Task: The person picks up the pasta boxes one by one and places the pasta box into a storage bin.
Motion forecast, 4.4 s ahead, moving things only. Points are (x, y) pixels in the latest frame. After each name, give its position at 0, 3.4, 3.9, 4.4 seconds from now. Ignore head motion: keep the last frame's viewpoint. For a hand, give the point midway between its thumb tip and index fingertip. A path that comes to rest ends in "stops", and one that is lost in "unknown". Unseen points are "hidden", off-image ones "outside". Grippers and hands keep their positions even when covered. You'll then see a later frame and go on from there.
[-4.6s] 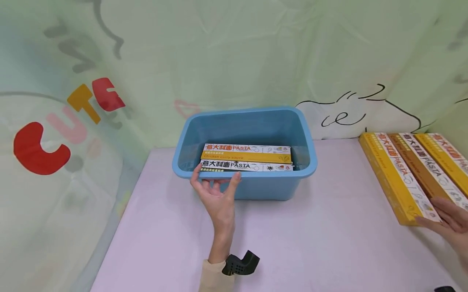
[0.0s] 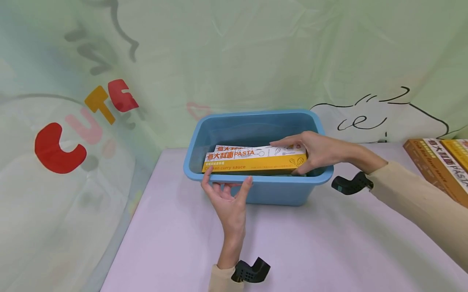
brown and white pasta box: (441, 172) (449, 184) hidden hidden
right hand: (292, 159) outside unknown

